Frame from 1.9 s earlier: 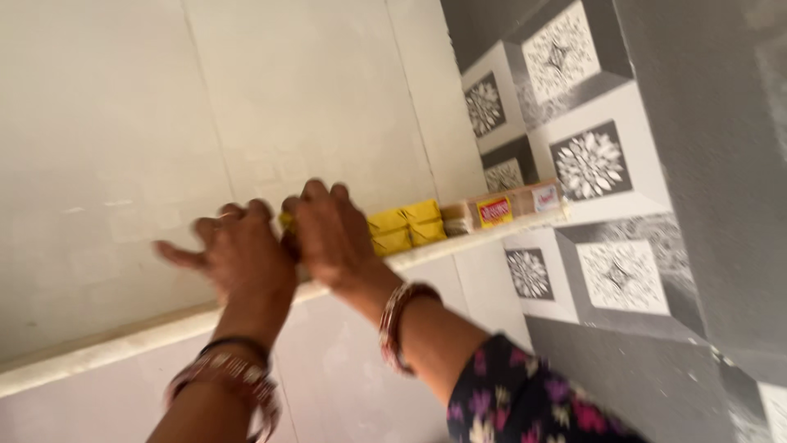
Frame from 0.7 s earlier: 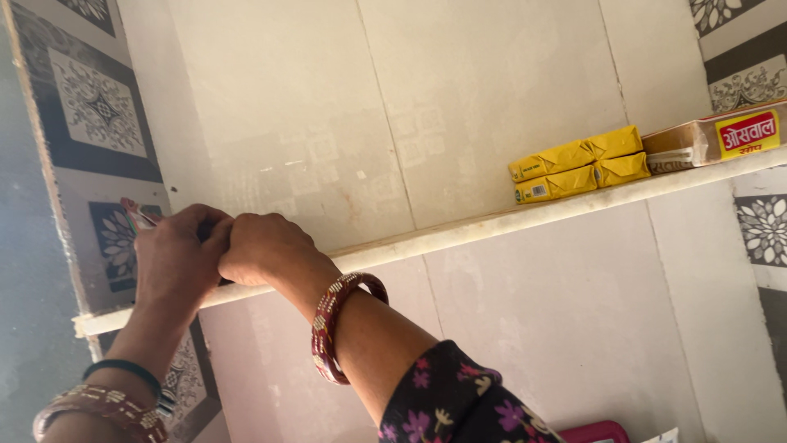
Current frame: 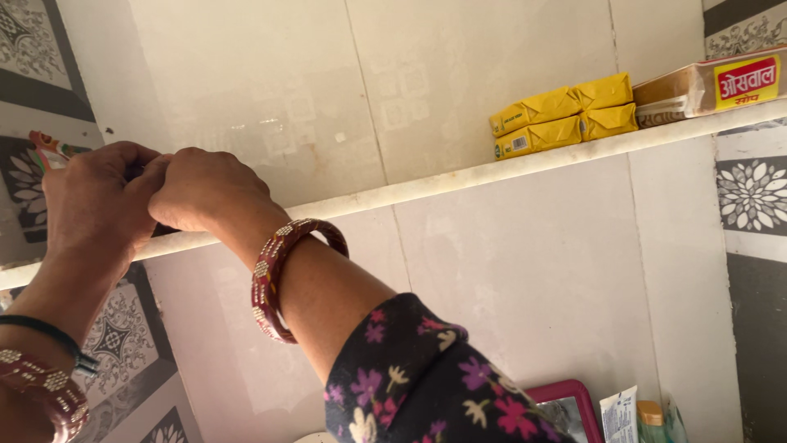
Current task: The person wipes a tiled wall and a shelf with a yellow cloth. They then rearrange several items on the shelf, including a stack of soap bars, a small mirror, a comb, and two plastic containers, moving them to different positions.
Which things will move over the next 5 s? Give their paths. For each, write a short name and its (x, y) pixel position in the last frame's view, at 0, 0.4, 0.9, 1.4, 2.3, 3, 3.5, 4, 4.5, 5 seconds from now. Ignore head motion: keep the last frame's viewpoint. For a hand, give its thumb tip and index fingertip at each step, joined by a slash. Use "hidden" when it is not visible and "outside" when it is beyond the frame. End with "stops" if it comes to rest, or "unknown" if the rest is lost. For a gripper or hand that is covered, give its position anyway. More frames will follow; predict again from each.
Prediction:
yellow wrapped soap bar: (535, 111) (535, 111) (535, 111) (535, 111) (585, 100) (595, 96) hidden hidden hidden hidden
left hand: (168, 160)/(158, 170) (173, 167)/(162, 170) (186, 177)/(177, 173) (408, 160)/(402, 150) (440, 168)/(428, 153) (444, 168)/(425, 143) (366, 63)/(357, 96) (272, 95)/(277, 146) (253, 142)/(250, 174) (257, 180)/(228, 200)
right hand: (178, 204)/(183, 191) (174, 204)/(188, 202) (205, 181)/(215, 172) (440, 146)/(443, 122) (482, 143)/(520, 98) (503, 131)/(508, 111) (361, 144)/(380, 149) (275, 184)/(291, 166) (267, 196)/(285, 182) (273, 211)/(250, 163)

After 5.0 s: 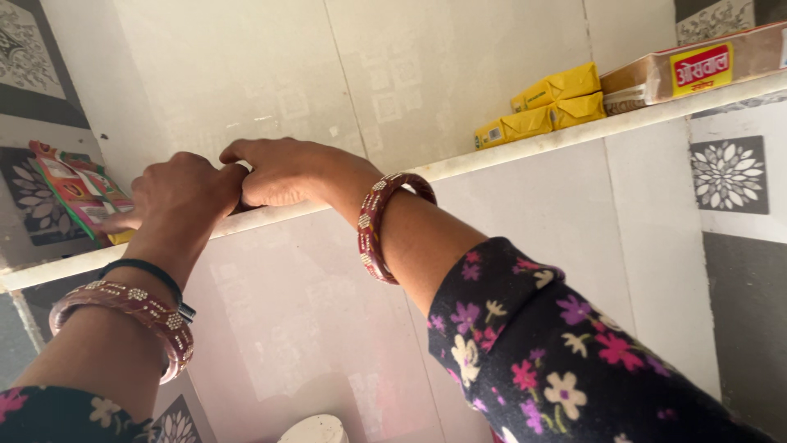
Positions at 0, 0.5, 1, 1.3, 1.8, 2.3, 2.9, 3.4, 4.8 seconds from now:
yellow wrapped soap bar: hidden hidden (229, 211) (148, 224) stops
yellow wrapped soap bar: (514, 128) (514, 128) (514, 128) (514, 128) (514, 128) hidden hidden (450, 142) (319, 190)
left hand: (240, 175)/(212, 196) (244, 205)/(214, 196) (221, 211)/(200, 201) (226, 189)/(201, 183) (341, 148)/(331, 137) (436, 157)/(444, 131) (436, 148)/(442, 132) (414, 140)/(417, 127) (251, 90)/(263, 138)
right hand: (257, 202)/(232, 158) (247, 195)/(223, 174) (241, 195)/(217, 165) (250, 140)/(230, 126) (399, 125)/(402, 116) (472, 118)/(483, 98) (475, 136)/(494, 105) (449, 119)/(476, 112) (295, 184)/(326, 166)

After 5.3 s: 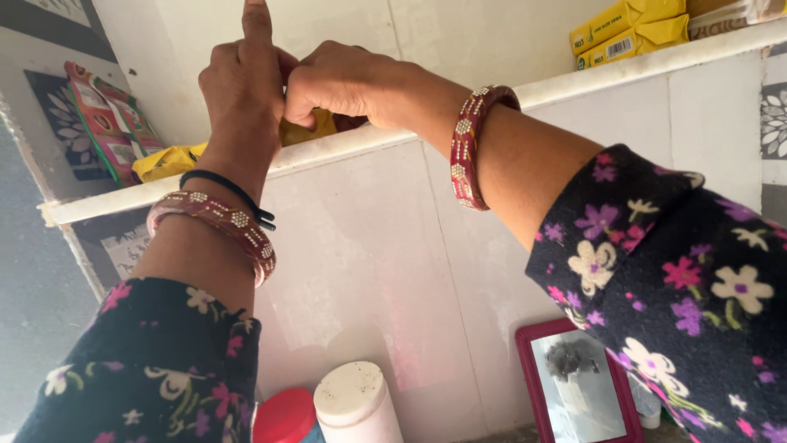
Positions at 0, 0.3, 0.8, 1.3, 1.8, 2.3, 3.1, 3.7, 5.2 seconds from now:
yellow wrapped soap bar: (307, 126) (305, 138) (300, 134) hidden hidden hidden (255, 159) stops
yellow wrapped soap bar: (625, 18) (625, 18) (625, 18) (625, 18) (625, 18) (625, 18) (625, 18) (643, 21) hidden
left hand: (253, 2)/(293, 76) (282, 65)/(282, 86) (261, 68)/(261, 88) (302, 101)/(291, 120) (305, 130)/(295, 126) (307, 143)/(293, 124) (435, 111)/(426, 96) (441, 109)/(426, 88) (434, 103)/(421, 86)
right hand: (304, 125)/(308, 120) (300, 121)/(312, 112) (303, 125)/(301, 122) (334, 119)/(322, 119) (334, 124)/(334, 122) (469, 82)/(475, 71) (464, 87)/(477, 71) (541, 70)/(556, 40) (520, 76)/(537, 56)

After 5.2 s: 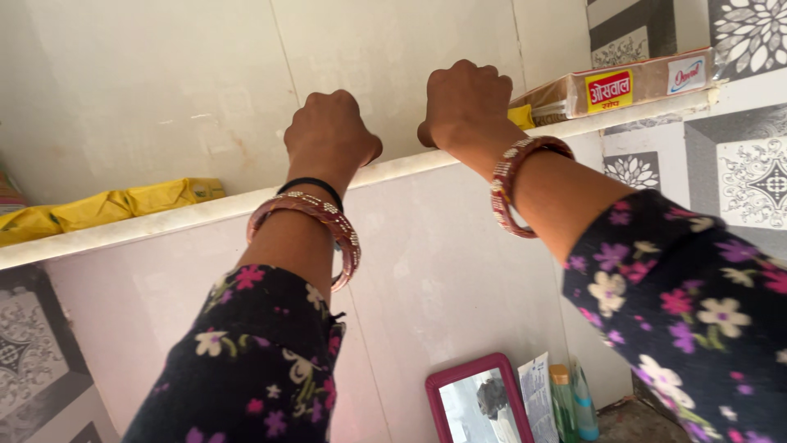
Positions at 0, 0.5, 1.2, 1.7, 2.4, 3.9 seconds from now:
yellow wrapped soap bar: hidden (355, 111) (54, 106) (19, 144) hidden hidden
left hand: (360, 151)/(348, 136) (352, 135)/(344, 105) (119, 148)/(58, 105) (67, 167)/outside (53, 169)/outside (77, 176)/(34, 172)
right hand: (438, 131)/(451, 115) (372, 123)/(366, 106) (94, 110)/(82, 97) (62, 150)/(36, 125) (70, 162)/(46, 153) (52, 160)/(53, 182)

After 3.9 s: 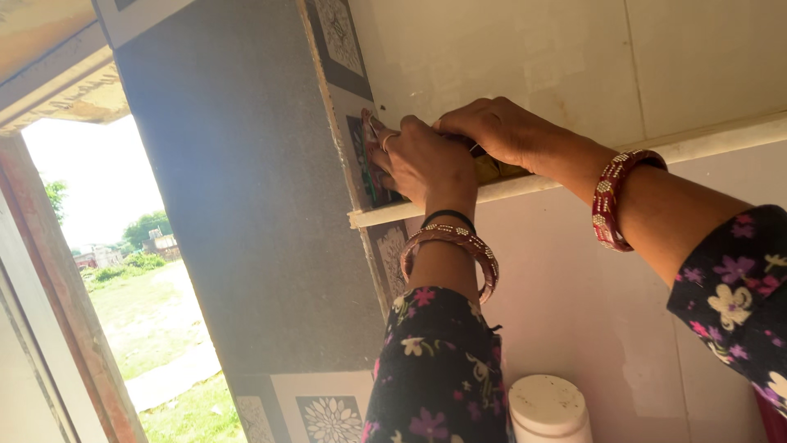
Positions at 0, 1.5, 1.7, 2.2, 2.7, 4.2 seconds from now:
left hand: (454, 140)/(431, 139) (456, 139)/(432, 129) (455, 145)/(436, 137) (449, 147)/(426, 132) (455, 152)/(435, 147) (476, 147)/(454, 134)
right hand: (450, 129)/(438, 146) (473, 129)/(479, 129) (471, 136)/(477, 138) (471, 142)/(473, 145) (466, 140)/(472, 146) (467, 109)/(477, 110)

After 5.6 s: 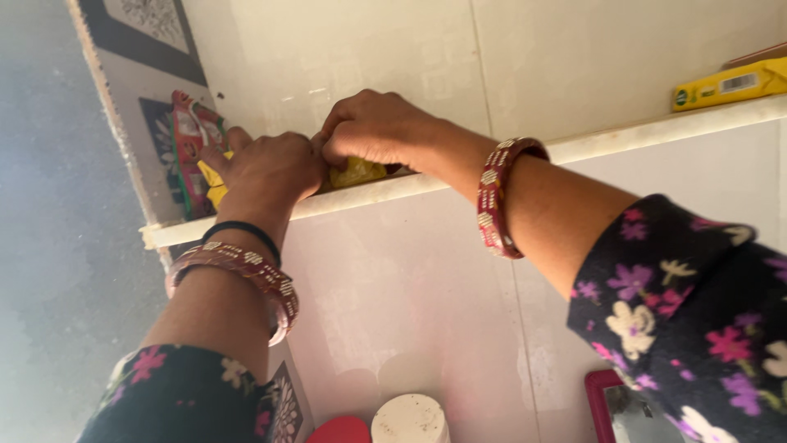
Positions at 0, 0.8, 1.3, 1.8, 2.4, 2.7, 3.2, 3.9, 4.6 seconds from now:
yellow wrapped soap bar: (214, 171) (233, 167) (246, 165) stops
yellow wrapped soap bar: (730, 85) (730, 85) (730, 85) (730, 85) (765, 76) (771, 73) hidden hidden hidden
left hand: (309, 162)/(302, 168) (308, 94)/(295, 123) (418, 131)/(410, 134) (528, 142)/(533, 101) (532, 142)/(525, 132) (530, 141)/(518, 128) (528, 135)/(528, 116) (540, 125)/(511, 69) (292, 140)/(278, 129)
right hand: (333, 161)/(326, 144) (335, 137)/(336, 125) (519, 114)/(532, 94) (551, 135)/(575, 118) (610, 119)/(619, 101) (628, 119)/(638, 100) (621, 108)/(640, 100) (498, 90)/(502, 92) (275, 127)/(304, 148)

